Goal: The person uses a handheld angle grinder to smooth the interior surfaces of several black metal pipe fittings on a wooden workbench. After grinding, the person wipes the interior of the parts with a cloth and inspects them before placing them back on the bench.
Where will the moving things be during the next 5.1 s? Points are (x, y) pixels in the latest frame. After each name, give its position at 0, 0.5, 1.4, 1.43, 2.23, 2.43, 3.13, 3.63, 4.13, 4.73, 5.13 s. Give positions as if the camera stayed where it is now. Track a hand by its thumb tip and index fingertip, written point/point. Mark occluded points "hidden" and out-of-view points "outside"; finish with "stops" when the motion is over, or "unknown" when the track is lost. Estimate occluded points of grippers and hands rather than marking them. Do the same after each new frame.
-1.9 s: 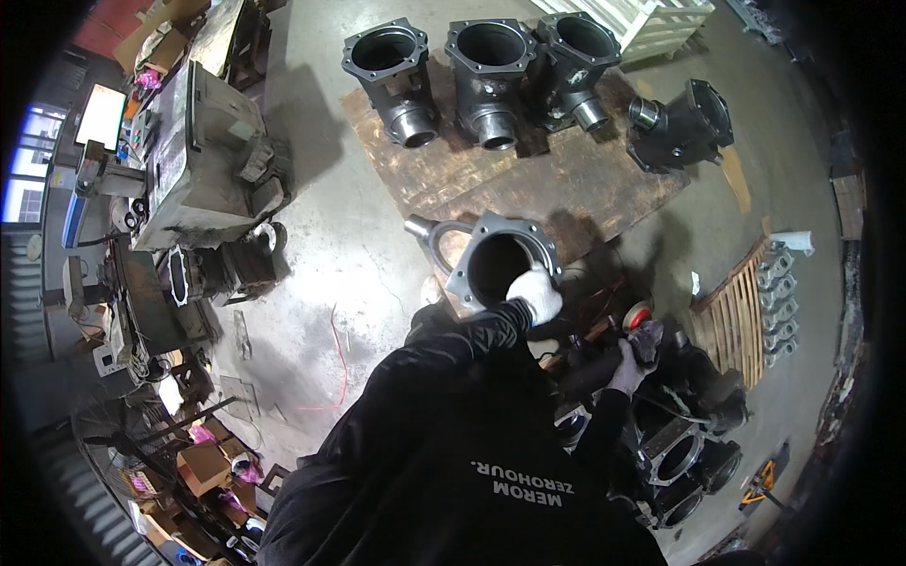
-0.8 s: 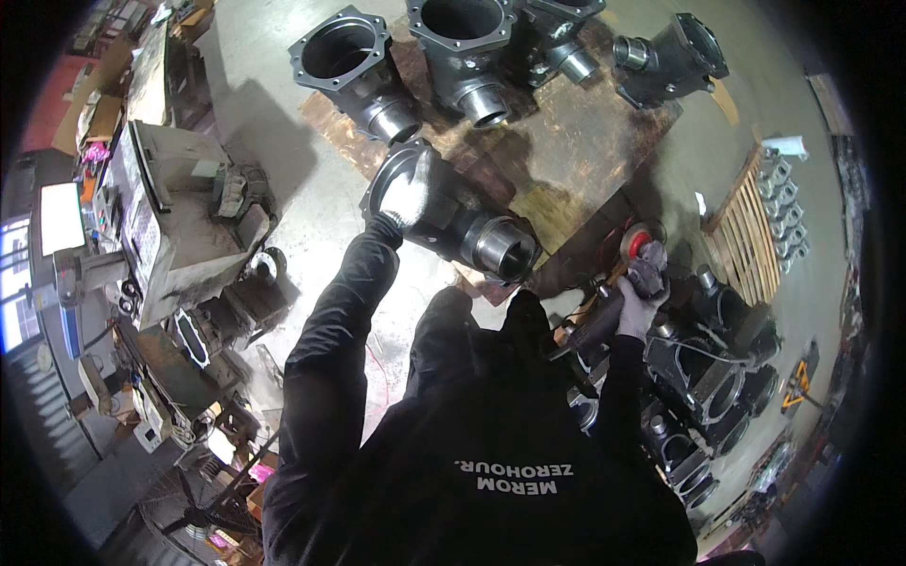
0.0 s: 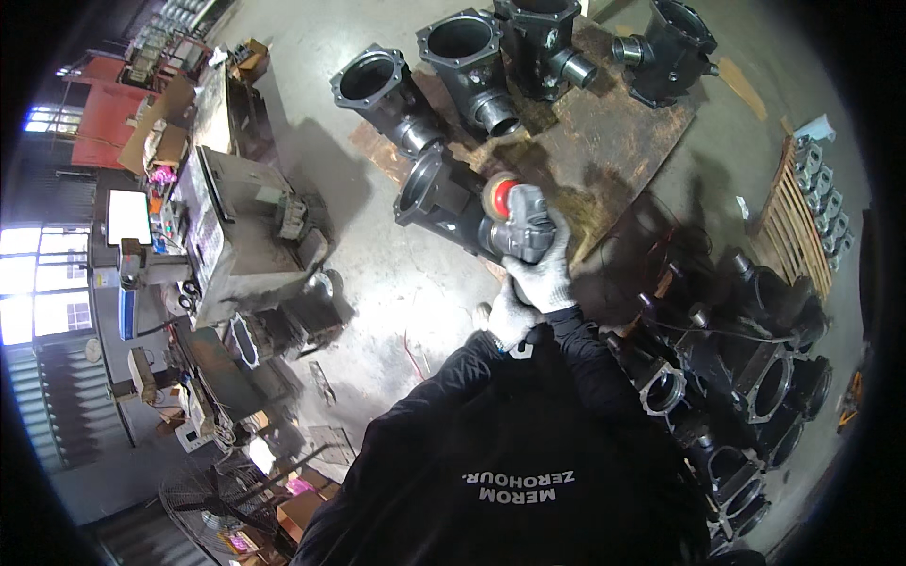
angle grinder with red wheel: (525, 235) (457, 228) (443, 237) (440, 241) (446, 239) (455, 232) (482, 279) (486, 250) (489, 272) (500, 288) (516, 289)
left hand: (549, 309)/(518, 268) (479, 291)/(458, 267) (459, 307)/(440, 281) (458, 305)/(442, 281) (459, 304)/(441, 280) (459, 298)/(442, 279) (479, 343)/(466, 320) (480, 317)/(459, 293) (484, 338)/(467, 312) (503, 350)/(491, 324) (514, 349)/(503, 327)
right hand: (504, 257)/(552, 209) (434, 234)/(485, 209) (417, 248)/(468, 223) (416, 250)/(467, 224) (423, 247)/(472, 227) (428, 240)/(479, 223) (457, 285)/(504, 276) (464, 259)/(510, 249) (467, 281)/(511, 271) (480, 294)/(521, 283) (496, 291)/(535, 285)

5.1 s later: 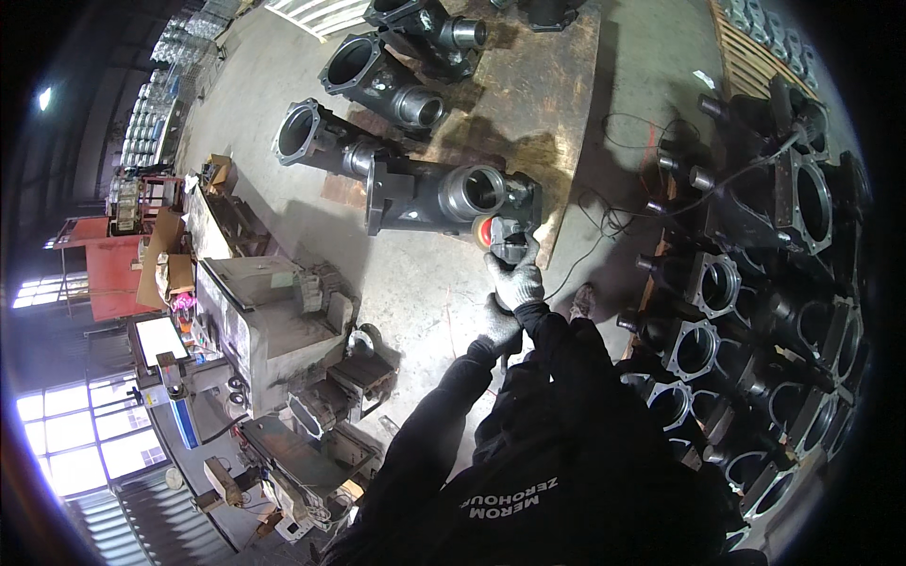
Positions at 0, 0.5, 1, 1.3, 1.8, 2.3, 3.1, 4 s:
angle grinder with red wheel: (508, 248) (522, 223) (523, 211) (520, 198) (516, 190) (495, 177) (478, 165) (465, 170)
left hand: (534, 307)/(516, 293) (545, 282)/(531, 271) (546, 265)/(532, 252) (539, 246)/(534, 234) (550, 227)/(543, 217) (548, 196)/(538, 186) (541, 146)/(525, 140) (512, 123)/(504, 119)
right hand: (488, 258)/(526, 236) (504, 233)/(541, 213) (504, 219)/(540, 196) (503, 221)/(538, 181) (516, 217)/(528, 168) (514, 194)/(498, 148) (511, 172)/(469, 144) (492, 156)/(453, 149)

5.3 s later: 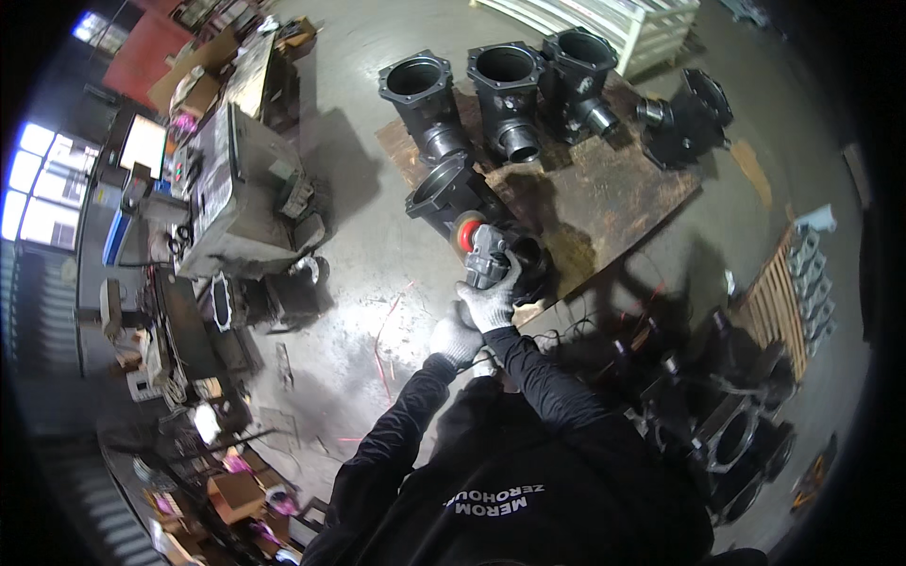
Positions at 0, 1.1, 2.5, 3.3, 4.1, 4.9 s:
angle grinder with red wheel: (484, 262) (494, 235) (473, 275) (487, 265) (488, 261) (484, 277)
left hand: (491, 318)/(472, 305) (452, 293)/(442, 267) (449, 337)/(437, 305) (461, 325)/(440, 289) (462, 318)/(448, 296) (470, 335)/(460, 313)
right hand: (461, 283)/(510, 251) (460, 232)/(507, 242) (439, 277)/(486, 285) (456, 265)/(505, 273) (464, 259)/(509, 271) (460, 281)/(506, 283)

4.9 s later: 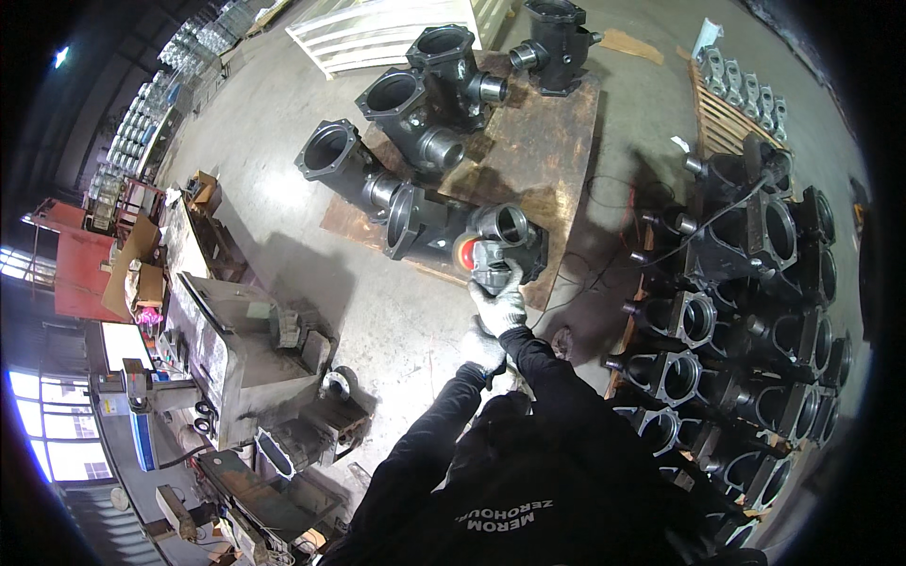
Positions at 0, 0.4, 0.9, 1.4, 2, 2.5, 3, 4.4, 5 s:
angle grinder with red wheel: (490, 270) (494, 270) (499, 280) (500, 277) (490, 265) (501, 283) (506, 287) (516, 288) (521, 287)
left hand: (512, 328)/(491, 317) (515, 329)/(498, 318) (525, 337)/(502, 327) (526, 338)/(497, 326) (519, 324)/(494, 308) (522, 340)/(501, 327) (527, 345)/(507, 330) (525, 349)/(507, 337) (519, 349)/(504, 336)
right hand: (473, 286)/(511, 261) (477, 287)/(514, 260) (484, 296)/(520, 268) (483, 295)/(520, 264) (475, 284)/(511, 252) (483, 298)/(520, 273) (487, 302)/(524, 280) (498, 300)/(535, 282) (503, 296)/(540, 283)

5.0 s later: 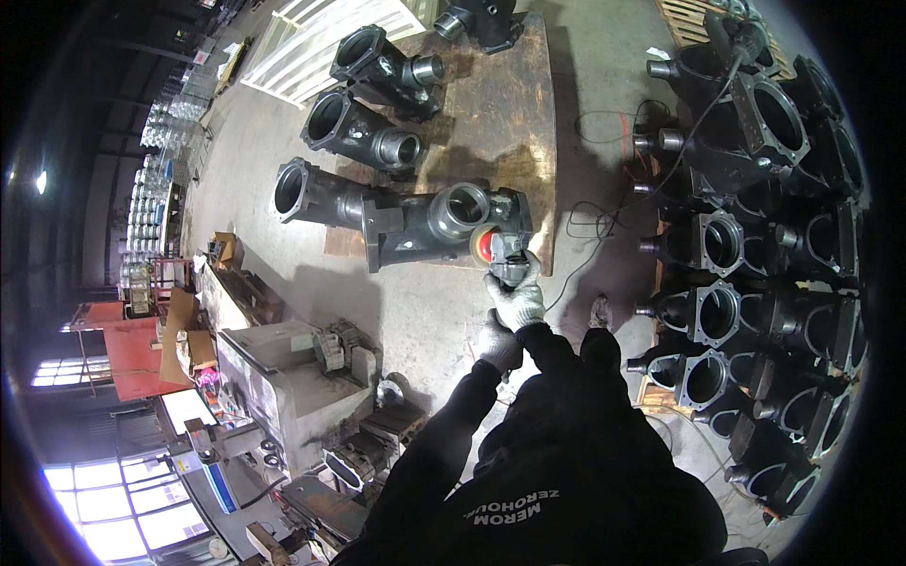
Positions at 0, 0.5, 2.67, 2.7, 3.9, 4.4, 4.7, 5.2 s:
angle grinder with red wheel: (508, 262) (510, 255) (514, 223) (519, 222) (511, 220) (512, 218) (517, 211) (510, 206)
left hand: (526, 325)/(509, 314) (528, 316)/(515, 305) (543, 286)/(519, 273) (545, 284)/(521, 272) (549, 266)/(531, 258) (545, 272)/(526, 261) (533, 258)/(537, 252) (514, 261)/(539, 240)
right hand: (488, 277)/(525, 252) (490, 270)/(526, 247) (499, 238)/(534, 217) (501, 238)/(536, 217) (497, 238)/(528, 213) (496, 230)/(529, 203) (503, 228)/(532, 199) (502, 214)/(521, 178)

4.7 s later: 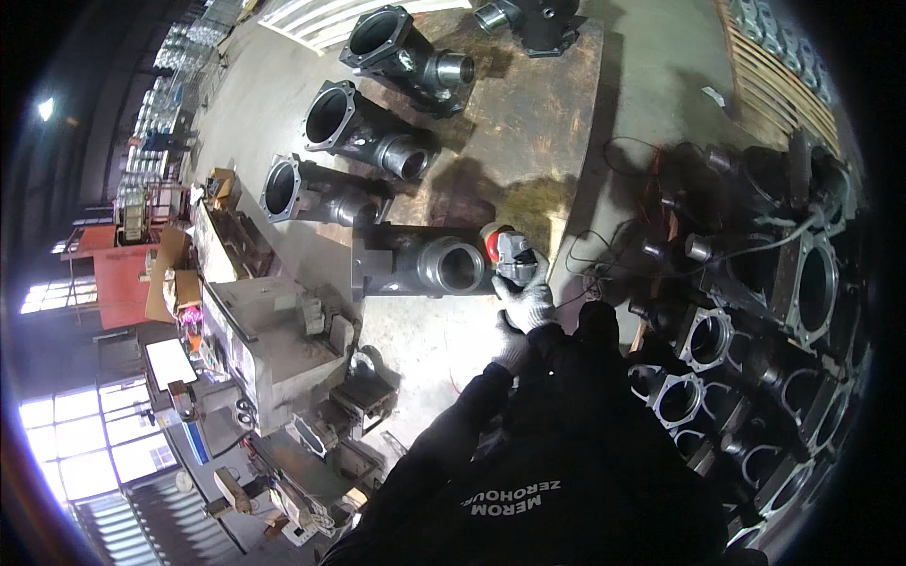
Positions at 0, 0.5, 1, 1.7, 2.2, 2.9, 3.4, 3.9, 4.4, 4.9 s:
angle grinder with red wheel: (515, 262) (509, 257) (508, 254) (498, 245) (486, 239) (481, 231) (465, 227) (464, 225) (477, 213) (451, 223)
left hand: (518, 313)/(525, 302) (499, 309)/(530, 291) (501, 305)/(525, 286) (511, 287)/(514, 277) (508, 285)/(514, 272) (540, 262)/(509, 266) (531, 245)/(499, 250) (523, 238)/(507, 240) (519, 232)/(514, 208) (497, 228)/(489, 208)
right hand: (496, 284)/(534, 256) (497, 275)/(528, 238) (495, 275)/(524, 237) (488, 267)/(512, 224) (480, 261)/(497, 214) (476, 256)/(488, 207) (462, 252)/(469, 204) (463, 253)/(458, 199) (481, 244)/(464, 190) (465, 247)/(441, 201)

